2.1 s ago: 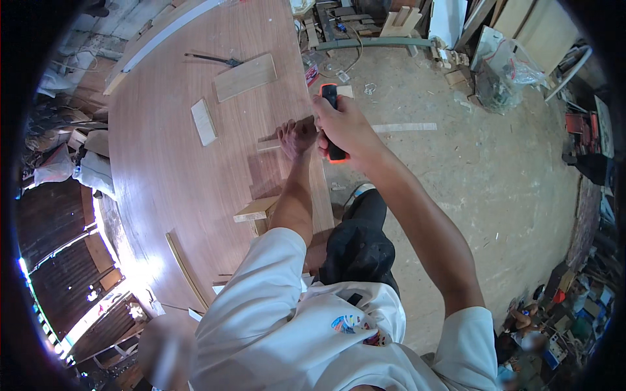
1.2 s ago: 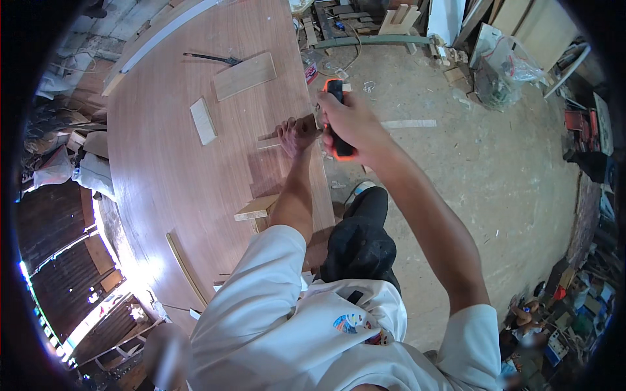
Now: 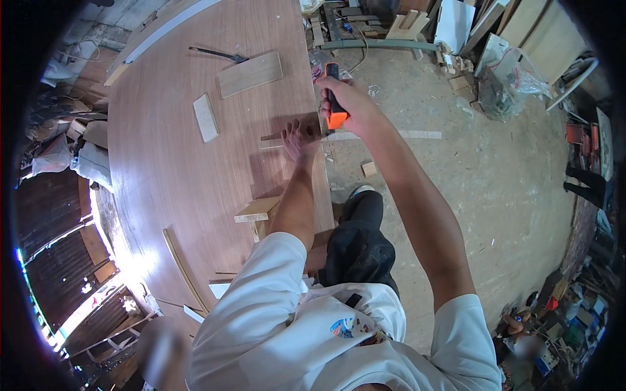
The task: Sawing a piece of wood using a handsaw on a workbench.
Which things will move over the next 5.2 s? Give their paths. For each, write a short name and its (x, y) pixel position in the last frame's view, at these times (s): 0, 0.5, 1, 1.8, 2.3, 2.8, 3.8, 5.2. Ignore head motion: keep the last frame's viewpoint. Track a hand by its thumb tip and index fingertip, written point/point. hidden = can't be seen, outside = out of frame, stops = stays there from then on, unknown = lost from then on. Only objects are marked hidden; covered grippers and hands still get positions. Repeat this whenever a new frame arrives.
handsaw with orange and black handle: (331, 104) (331, 154) (319, 106) (335, 119) (373, 73) (419, 12) (431, 100) (339, 160)
long thin wooden strip: (350, 135) (351, 138) (352, 138) (354, 126) (346, 112) (344, 75) (339, 120) (349, 125)
left hand: (312, 126)/(308, 124) (308, 128)/(305, 130) (311, 128)/(306, 126) (320, 139)/(312, 127) (321, 131)/(315, 129) (326, 122)/(333, 133) (315, 138)/(310, 129) (310, 125)/(300, 124)
right hand: (318, 83)/(325, 89) (320, 186)/(324, 184) (305, 92)/(312, 93) (320, 120)/(333, 123) (386, 134)/(391, 133) (457, 87)/(476, 91) (438, 163)/(450, 167) (337, 218)/(346, 217)

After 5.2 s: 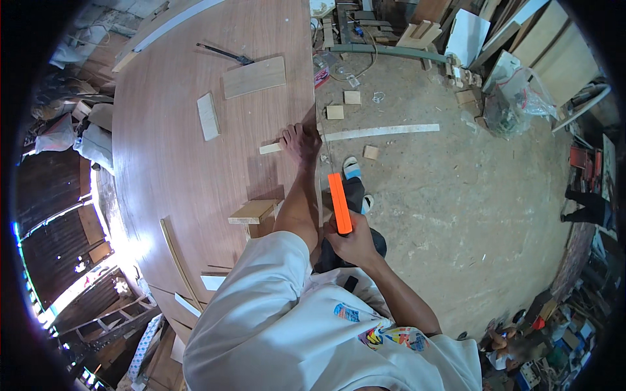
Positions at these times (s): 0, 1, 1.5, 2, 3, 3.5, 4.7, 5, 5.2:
handsaw with orange and black handle: (333, 173) (329, 167) (335, 164) (332, 164) (331, 166) (331, 165) (329, 161) stops
right hand: (326, 229)/(334, 229) (318, 216)/(322, 208) (329, 214)/(331, 211) (326, 214)/(328, 212) (323, 215)/(327, 217) (326, 213)/(328, 216) (319, 212)/(324, 214) (320, 207)/(325, 209) (324, 206)/(328, 207)

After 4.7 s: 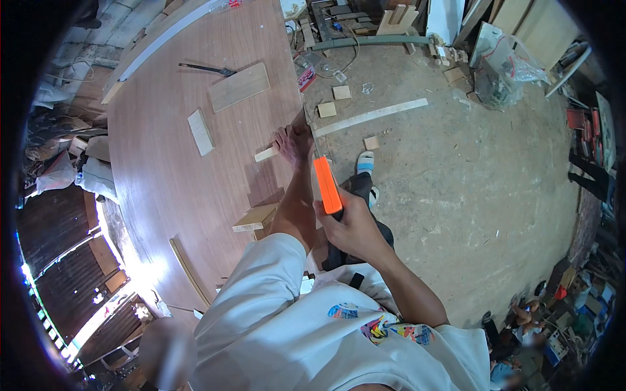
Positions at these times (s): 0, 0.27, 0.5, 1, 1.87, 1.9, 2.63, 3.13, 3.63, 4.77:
right hand: (317, 208)/(323, 209) (318, 204)/(324, 205) (321, 201)/(326, 202) (326, 206)/(328, 207) (310, 226)/(315, 215) (311, 226)/(316, 216) (329, 202)/(330, 203) (322, 217)/(325, 216) (315, 219)/(318, 216) (325, 203)/(327, 206)

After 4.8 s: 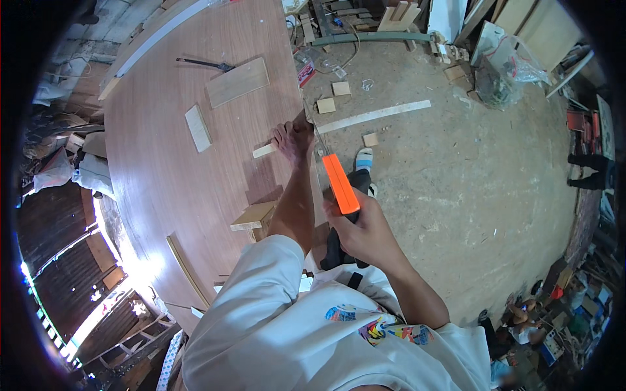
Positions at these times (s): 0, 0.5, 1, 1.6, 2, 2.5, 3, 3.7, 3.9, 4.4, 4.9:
handsaw with orange and black handle: (328, 154) (317, 147) (325, 147) (324, 142) (322, 153) (317, 140) (322, 157) (322, 155) (318, 135) (327, 135) (318, 137)
right hand: (327, 200)/(329, 204) (315, 194)/(319, 196) (324, 192)/(327, 197) (323, 185)/(326, 192) (322, 197)/(326, 203) (314, 183)/(317, 186) (321, 195)/(322, 199) (320, 188)/(323, 192) (316, 177)/(321, 184) (320, 168)/(321, 177) (318, 176)/(322, 181)

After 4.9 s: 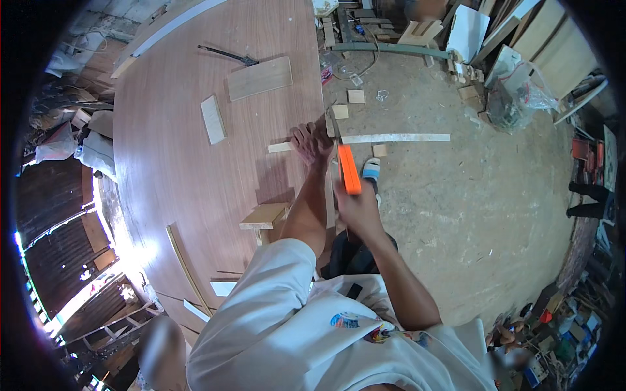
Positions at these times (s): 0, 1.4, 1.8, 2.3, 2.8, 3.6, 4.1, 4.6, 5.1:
handsaw with orange and black handle: (342, 145) (355, 153) (358, 127) (348, 139) (347, 132) (347, 126) (360, 148) (344, 138) (349, 128)
long thin wooden strip: (360, 139) (366, 142) (368, 139) (365, 138) (372, 138) (373, 138) (371, 139) (361, 136) (375, 138)
right hand: (338, 184)/(340, 190) (351, 187)/(351, 191) (367, 103)/(364, 109) (343, 128)/(346, 137) (340, 138)/(344, 141) (335, 126)/(342, 132) (354, 161)/(358, 162) (345, 152)/(349, 149) (344, 141)/(349, 135)

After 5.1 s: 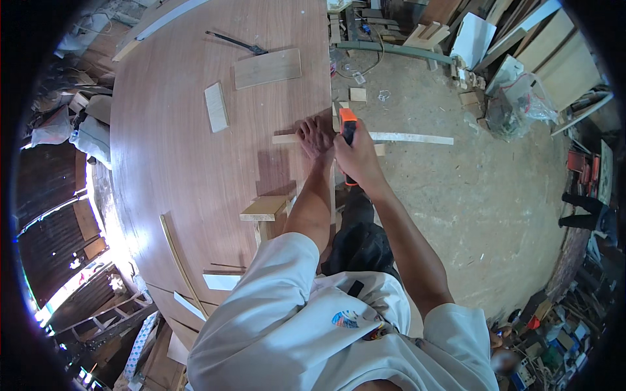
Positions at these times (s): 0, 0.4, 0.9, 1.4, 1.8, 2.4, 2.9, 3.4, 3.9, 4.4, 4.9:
handsaw with orange and black handle: (346, 124) (353, 141) (353, 151) (343, 143) (340, 125) (346, 138) (345, 140) (345, 142) (346, 142) (347, 129) (351, 130)
long thin wooden strip: (369, 136) (367, 136) (359, 136) stops
right hand: (341, 137)/(346, 131) (352, 166)/(355, 161) (352, 186)/(355, 178) (343, 177)/(348, 167) (333, 154)/(340, 148) (340, 173)/(347, 162) (339, 175)/(345, 165) (341, 180)/(347, 169) (342, 177)/(344, 166) (336, 126)/(343, 124) (340, 127)/(349, 125)

